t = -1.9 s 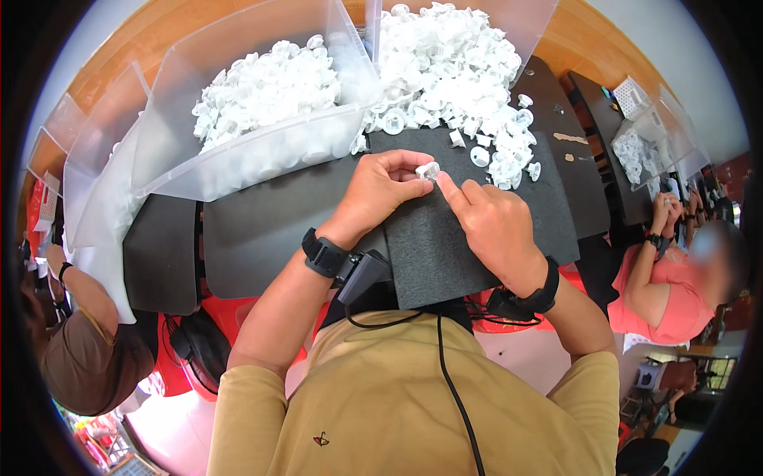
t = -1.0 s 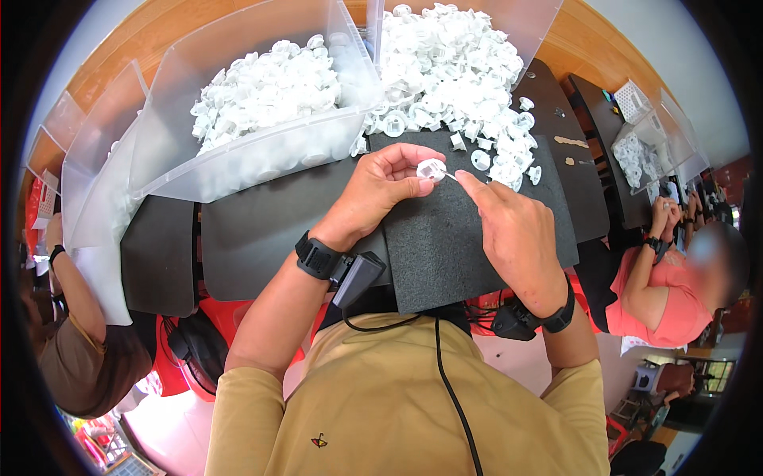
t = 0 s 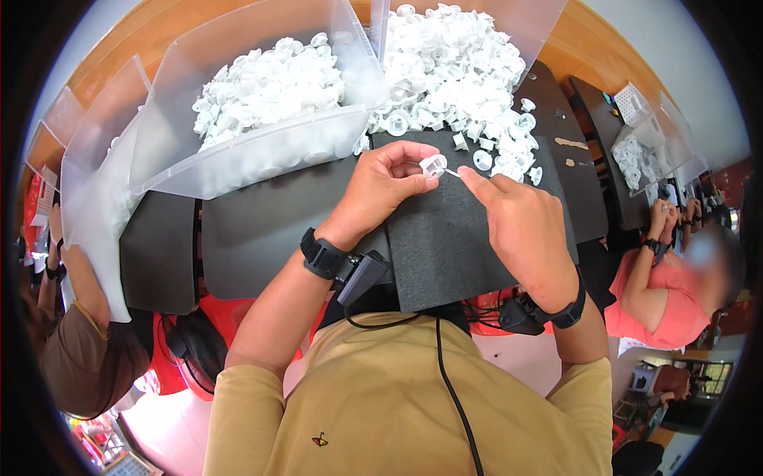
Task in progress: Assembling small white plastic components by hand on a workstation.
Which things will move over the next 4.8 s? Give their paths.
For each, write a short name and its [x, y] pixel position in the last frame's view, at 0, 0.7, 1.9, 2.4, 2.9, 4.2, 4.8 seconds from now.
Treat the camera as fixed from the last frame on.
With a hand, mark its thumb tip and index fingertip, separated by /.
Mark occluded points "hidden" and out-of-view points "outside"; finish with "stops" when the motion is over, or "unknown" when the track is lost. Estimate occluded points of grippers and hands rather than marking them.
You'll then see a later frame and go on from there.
small white plastic component: [433, 165] [433, 179] [437, 175] [448, 180] [445, 180] hidden hidden
thin metal hand tool: [454, 174] [445, 184] [456, 177] [459, 165] [458, 186] [465, 78] [465, 135]
left hand: [432, 179]/[436, 156] [428, 192]/[435, 170] [435, 191]/[437, 160] [445, 198]/[448, 169] [445, 201]/[448, 170] [455, 212]/[458, 166] [440, 190]/[446, 171]
right hand: [493, 200]/[469, 175] [477, 207]/[463, 182] [496, 202]/[472, 173] [490, 191]/[473, 162] [496, 210]/[474, 184] [453, 94]/[445, 88] [463, 146]/[464, 131]

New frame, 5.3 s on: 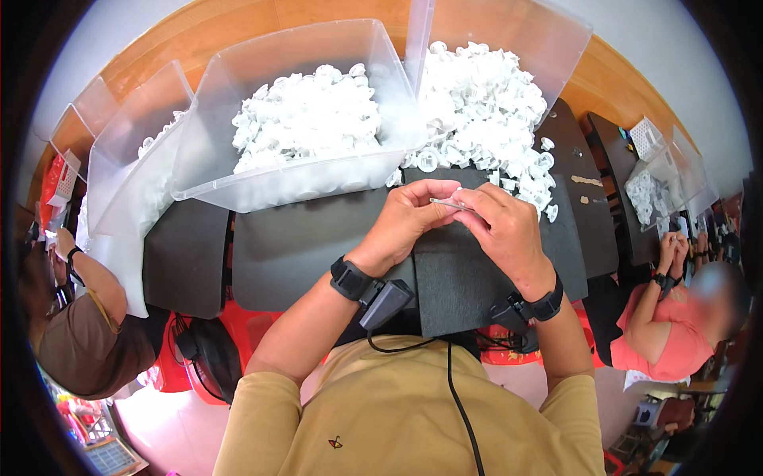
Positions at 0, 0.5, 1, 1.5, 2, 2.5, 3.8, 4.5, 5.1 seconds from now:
thin metal hand tool: [453, 205] [485, 184] [483, 179] [480, 189] [484, 183] [480, 175] [470, 196] stops
right hand: [462, 212]/[463, 195] [472, 203]/[472, 195] [472, 194]/[475, 194] [469, 204]/[468, 199] [476, 197]/[470, 190] [481, 192]/[472, 193] [501, 222]/[484, 198] [501, 216]/[484, 197] [495, 219]/[488, 202]

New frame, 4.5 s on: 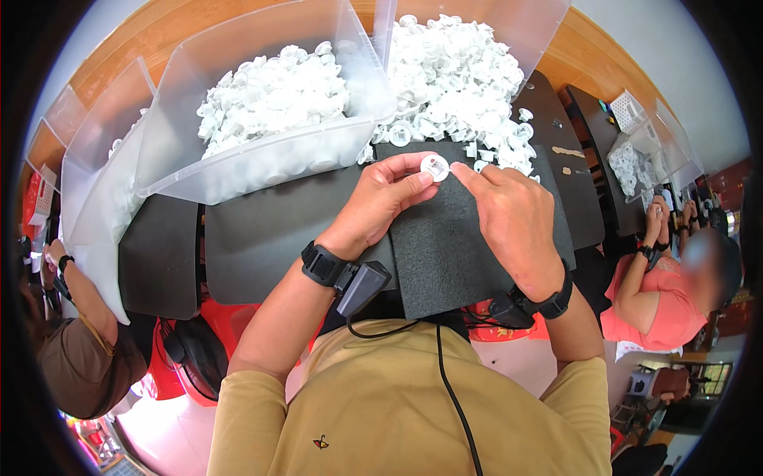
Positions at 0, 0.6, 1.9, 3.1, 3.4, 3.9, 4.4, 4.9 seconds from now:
thin metal hand tool: [449, 170] [446, 170] [452, 170] [441, 67] [430, 123] [434, 172] [467, 146] [466, 152]
left hand: [426, 172]/[435, 158] [426, 175]/[434, 159] [423, 170]/[430, 153] [439, 197]/[445, 175] [437, 185]/[444, 177] [424, 170]/[427, 158] [424, 171]/[428, 159] [434, 185]/[437, 160]
right hand: [482, 189]/[463, 169] [477, 192]/[468, 175] [474, 179]/[460, 169] [424, 82]/[432, 69] [433, 133]/[436, 125] [444, 177]/[444, 168] [451, 173]/[450, 151] [453, 166]/[446, 162]

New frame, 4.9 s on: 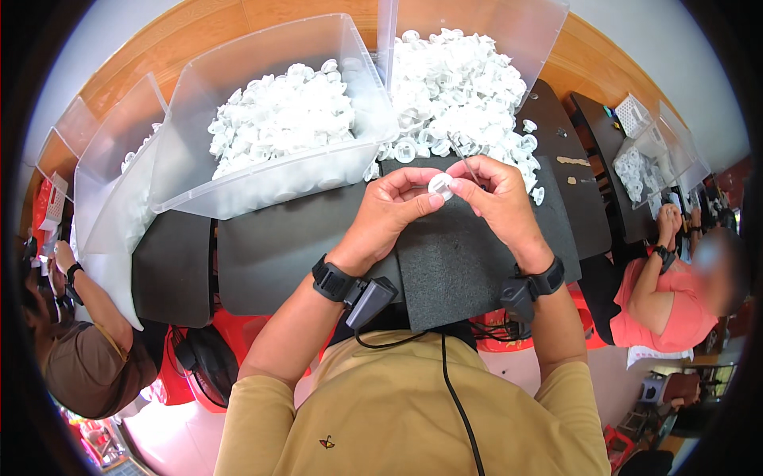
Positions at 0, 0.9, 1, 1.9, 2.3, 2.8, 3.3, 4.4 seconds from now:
small white plastic component: [441, 187] [437, 188] [437, 188] [440, 193] [442, 202] [439, 189] stops
thin metal hand tool: [467, 167] [454, 194] [454, 194] [455, 197] [452, 205] [464, 186] [456, 192] [455, 192]
left hand: [437, 200]/[440, 175] [434, 196]/[435, 179] [434, 196]/[435, 179] [439, 206]/[440, 185] [442, 215]/[441, 193] [435, 197]/[438, 181] [433, 196]/[437, 178] [431, 188]/[436, 176]
right hand: [455, 182]/[448, 177] [474, 211]/[460, 193] [475, 211]/[460, 193] [480, 213]/[461, 195] [483, 207]/[467, 199] [488, 203]/[476, 189] [482, 212]/[468, 191] [485, 211]/[467, 190]

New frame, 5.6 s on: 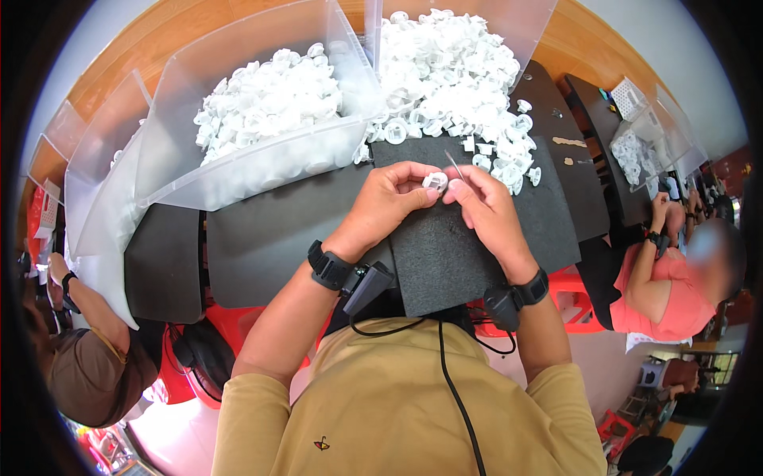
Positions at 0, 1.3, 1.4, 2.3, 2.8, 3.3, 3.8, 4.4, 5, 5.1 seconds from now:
thin metal hand tool: [455, 167] [451, 190] [450, 190] [462, 178] [452, 185] [450, 188] [458, 191] [451, 160] [444, 189] [445, 188]
right hand: [452, 187]/[446, 176] [478, 207]/[463, 190] [478, 208]/[462, 190] [485, 193]/[474, 182] [478, 198]/[465, 187] [478, 203]/[464, 190] [483, 208]/[477, 189] [450, 178]/[445, 179] [478, 213]/[458, 190] [478, 212]/[459, 190]

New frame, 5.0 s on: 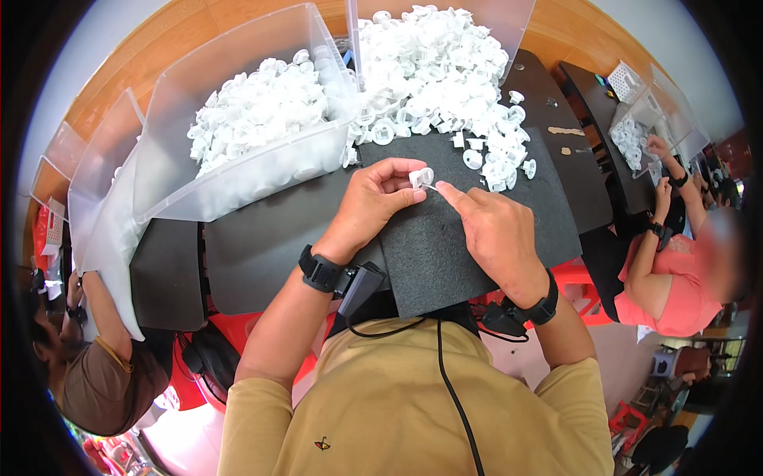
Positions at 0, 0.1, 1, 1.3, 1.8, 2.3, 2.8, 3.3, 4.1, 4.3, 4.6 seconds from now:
thin metal hand tool: [433, 188] [433, 187] [436, 183] [433, 186] [432, 187] [432, 188] [432, 187] [432, 190] [397, 46] [394, 73] [392, 126]
right hand: [468, 211]/[447, 188] [468, 209]/[448, 188] [471, 204]/[452, 182] [471, 206]/[452, 184] [463, 208]/[451, 188] [463, 204]/[453, 188] [466, 207]/[452, 186] [467, 203]/[455, 186] [399, 90]/[397, 85] [389, 86]/[384, 71] [388, 136]/[385, 120]

